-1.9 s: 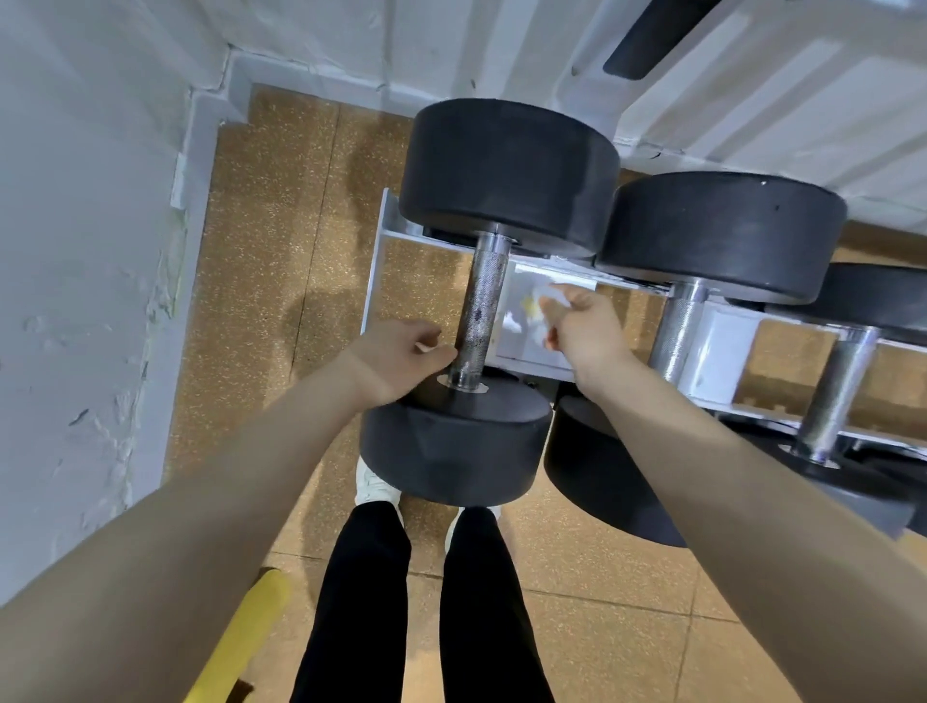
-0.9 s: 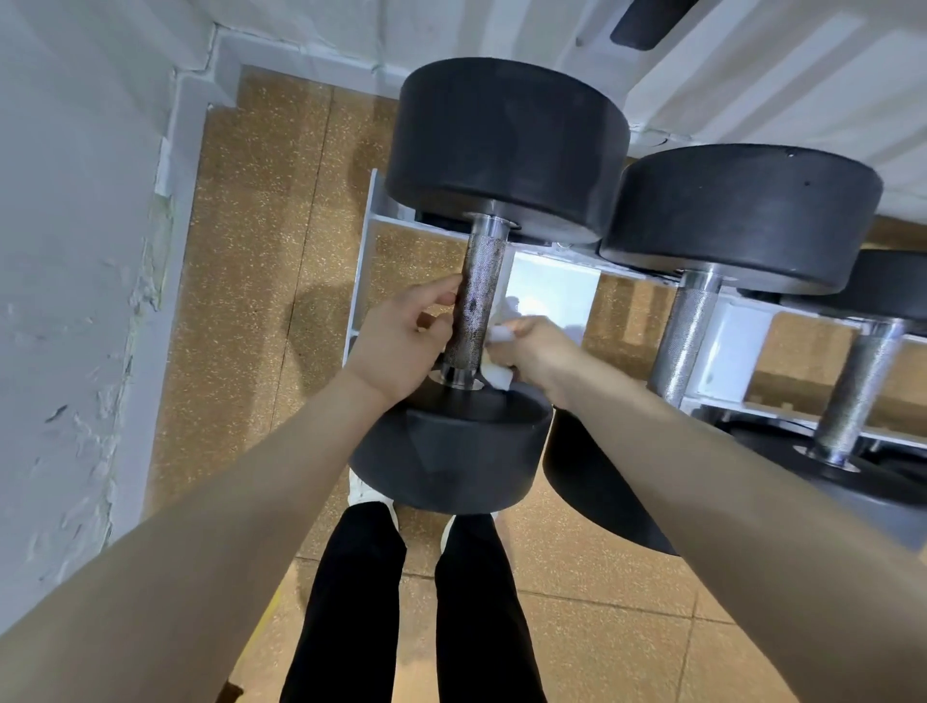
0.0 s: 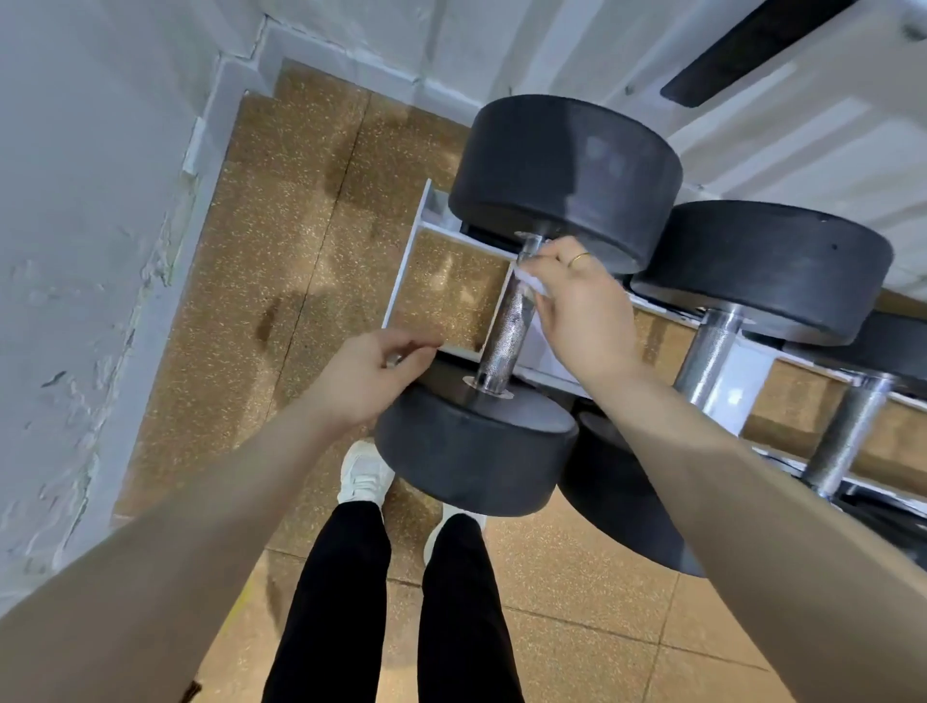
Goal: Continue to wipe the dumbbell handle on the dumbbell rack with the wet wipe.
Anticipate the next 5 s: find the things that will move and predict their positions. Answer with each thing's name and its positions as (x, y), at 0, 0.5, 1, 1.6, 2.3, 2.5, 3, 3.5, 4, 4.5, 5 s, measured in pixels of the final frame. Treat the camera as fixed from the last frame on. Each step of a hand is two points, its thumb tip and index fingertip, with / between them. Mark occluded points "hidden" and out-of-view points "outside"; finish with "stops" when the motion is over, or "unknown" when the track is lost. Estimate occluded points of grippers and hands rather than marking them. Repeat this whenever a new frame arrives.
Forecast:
stained white wet wipe: (530, 278) hidden hidden (569, 281) (543, 328) (536, 341) (519, 372) (516, 287) (514, 264) (520, 265) (511, 277)
left hand: (431, 349)/(448, 341) (433, 353)/(448, 360) (419, 355)/(446, 366) (483, 332)/(515, 290) (486, 329)/(509, 291) (482, 326)/(507, 298) (476, 325)/(500, 301) (442, 343)/(468, 336) (448, 339)/(465, 335) (452, 337)/(468, 342) (498, 369)/(501, 374)
right hand: (539, 290)/(524, 271) (549, 336)/(533, 314) (521, 275)/(497, 265) (566, 288)/(565, 269) (547, 281)/(504, 288) (515, 328)/(495, 333) (520, 380)/(505, 386) (543, 278)/(534, 261) (526, 272)/(516, 264) (512, 289)/(509, 291) (532, 301)/(505, 281)

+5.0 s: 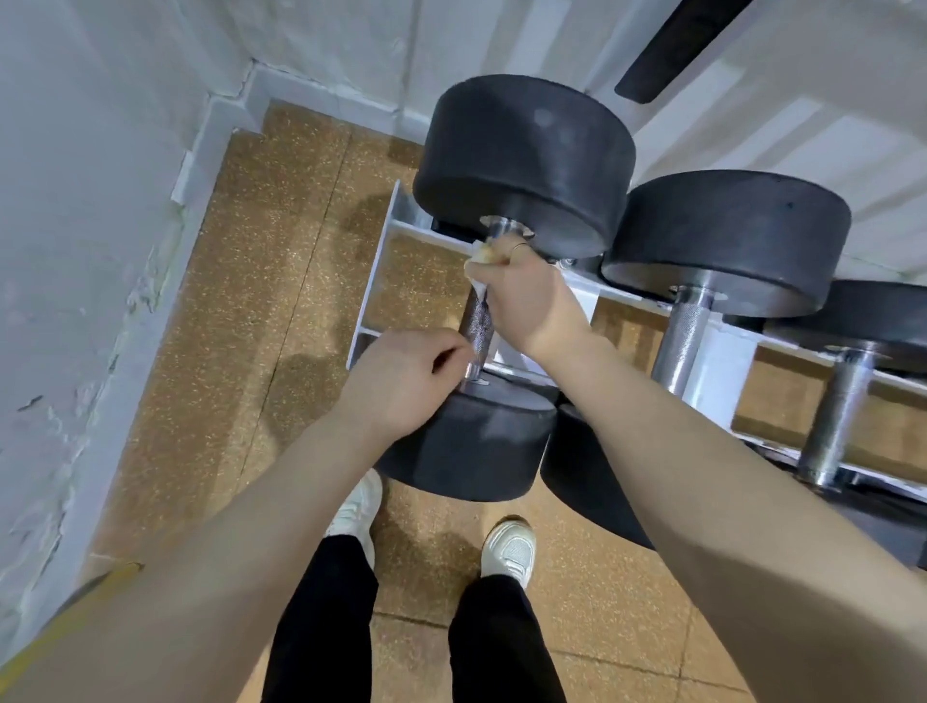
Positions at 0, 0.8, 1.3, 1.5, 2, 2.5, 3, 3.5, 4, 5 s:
stained white wet wipe: (481, 265) (495, 378) (515, 299) (496, 370) (467, 272) (480, 256) (532, 352) (640, 361) (750, 386) (734, 378)
left hand: (467, 348)/(472, 355) (480, 357)/(462, 332) (475, 359)/(462, 338) (485, 361)/(466, 335) (479, 362)/(431, 350) (482, 377)/(434, 347) (493, 384)/(449, 337) (660, 351)/(639, 312) (718, 348)/(732, 365) (685, 385)/(695, 382)
right hand: (502, 287)/(475, 270) (506, 365)/(470, 372) (510, 306)/(510, 303) (502, 378)/(514, 376) (486, 272)/(471, 248) (510, 287)/(476, 258) (552, 349)/(524, 342) (647, 343)/(612, 335) (788, 345)/(730, 353) (750, 374)/(766, 388)

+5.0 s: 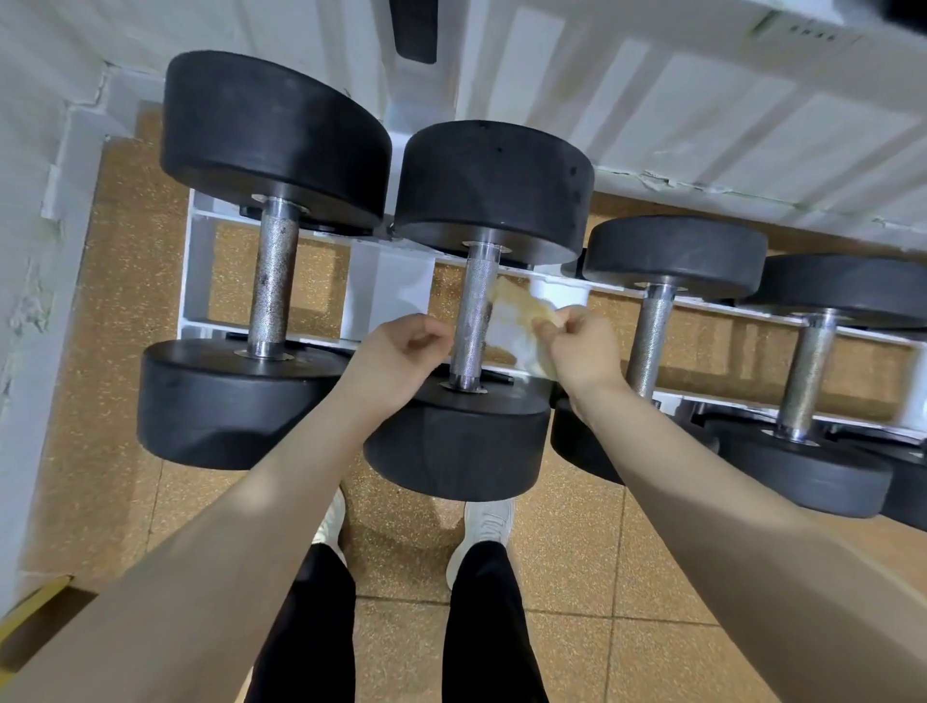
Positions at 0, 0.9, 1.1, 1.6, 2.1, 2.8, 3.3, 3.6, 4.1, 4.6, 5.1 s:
stained white wet wipe: (521, 325) (507, 303) (496, 364) (497, 317) (501, 305) (465, 261) (453, 276) (439, 348) (442, 353) hidden hidden
left hand: (451, 336)/(461, 332) (454, 372)/(454, 382) (454, 370)/(450, 384) (452, 370)/(460, 384) (450, 372)/(454, 388) (445, 371)/(446, 370) (448, 382)/(444, 376) stops
right hand: (541, 319)/(545, 330) (517, 296)/(490, 281) (508, 356)/(483, 357) (500, 320)/(488, 300) (508, 305)/(490, 303) (503, 289)/(460, 259) (513, 326)/(473, 294) (500, 376)/(475, 358) (470, 350)/(442, 349) (469, 312)/(460, 319) (482, 285)/(467, 288)

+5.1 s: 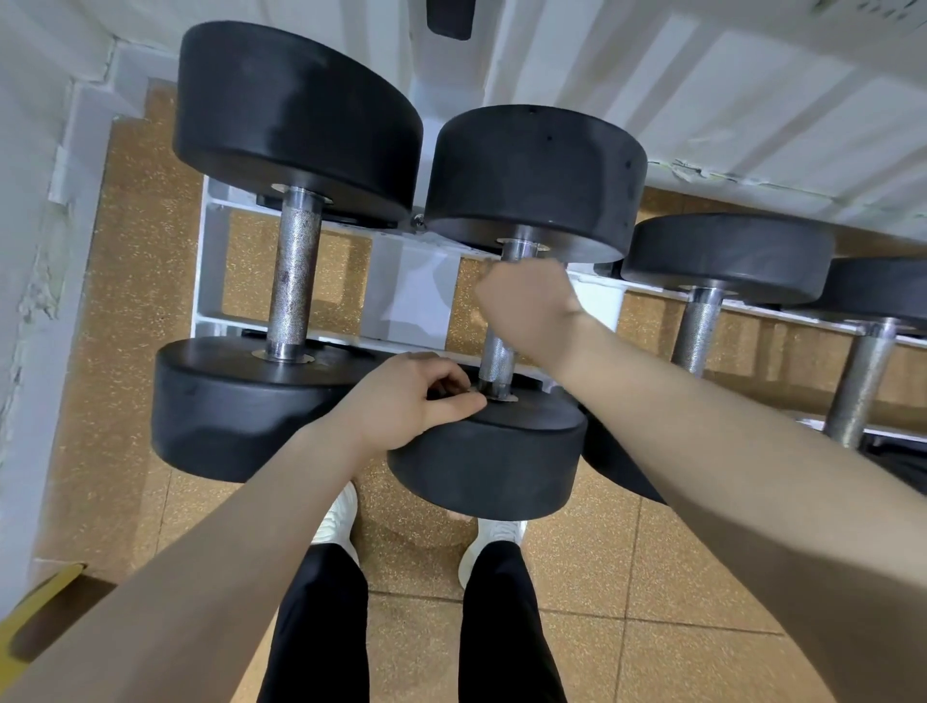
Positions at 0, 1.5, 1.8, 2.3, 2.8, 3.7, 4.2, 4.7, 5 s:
stained white wet wipe: hidden (489, 282) (480, 349) (475, 378) (619, 379) (635, 392) (696, 378) (736, 391) (772, 389)
left hand: (482, 395)/(475, 386) (488, 399)/(484, 372) (487, 397)/(480, 378) (488, 397)/(472, 373) (625, 376)/(606, 336) (607, 369)/(607, 356) (667, 378)/(653, 389) (716, 347)/(711, 363) (767, 367)/(739, 311)
right hand: (516, 286)/(499, 288) (523, 311)/(483, 293) (495, 360)/(474, 359) (516, 384)/(469, 381) (611, 360)/(592, 352) (687, 381)/(668, 363) (724, 360)/(729, 361) (785, 362)/(791, 355) (791, 350)/(772, 356)

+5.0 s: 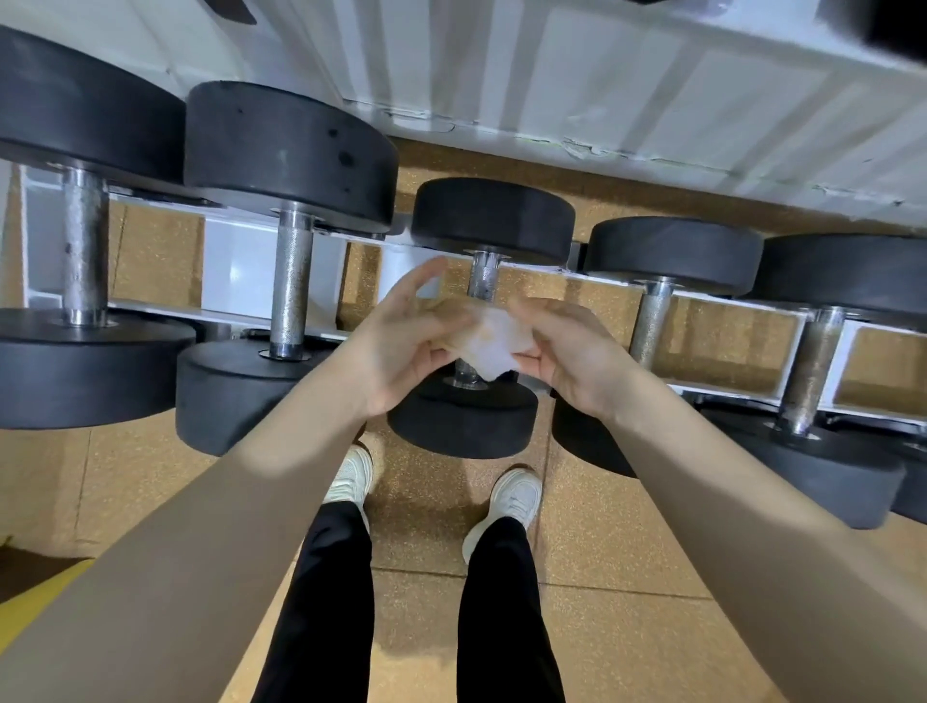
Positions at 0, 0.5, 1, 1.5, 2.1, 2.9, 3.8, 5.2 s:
stained white wet wipe: (488, 338) (509, 347) (523, 351) (502, 346) (496, 365) (507, 303) (471, 349) (463, 350)
left hand: (465, 315)/(456, 267) (475, 313)/(476, 321) (470, 351)/(463, 323) (457, 373)/(455, 357) (455, 369)/(458, 355) (454, 369)/(452, 356) (454, 364)/(452, 358) (454, 372)/(437, 354)
right hand: (504, 301)/(498, 309) (525, 329)/(500, 319) (520, 333)/(525, 345) (500, 342)/(503, 359) (507, 348)/(493, 356) (529, 313)/(495, 308) (482, 361)/(468, 358) (480, 351)/(450, 351)

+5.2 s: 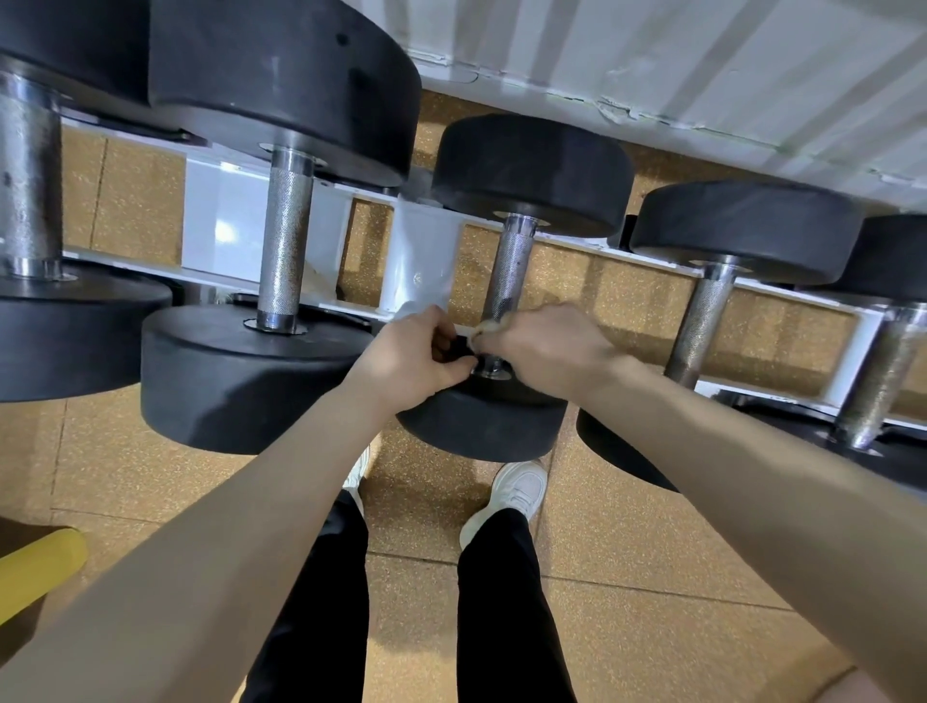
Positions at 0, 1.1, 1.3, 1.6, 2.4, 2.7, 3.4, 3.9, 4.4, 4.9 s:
stained white wet wipe: (485, 332) (525, 313) (519, 338) (520, 329) (528, 302) (531, 269) (504, 274) (486, 277) (506, 293) (496, 334)
left hand: (474, 358)/(454, 336) (485, 364)/(488, 296) (485, 365)/(490, 301) (484, 361)/(484, 297) (486, 359)/(477, 295) (472, 346)/(464, 295) (440, 355)/(429, 355) (452, 353)/(456, 326) (476, 420)/(458, 366) (473, 420)/(457, 366)
right hand: (506, 335)/(469, 333) (528, 320)/(506, 308) (530, 338)/(501, 330) (520, 328)/(490, 310) (518, 317)/(518, 315) (551, 282)/(533, 268) (520, 252)/(501, 247) (525, 293)/(483, 268) (534, 301)/(485, 271) (534, 335)/(475, 317)

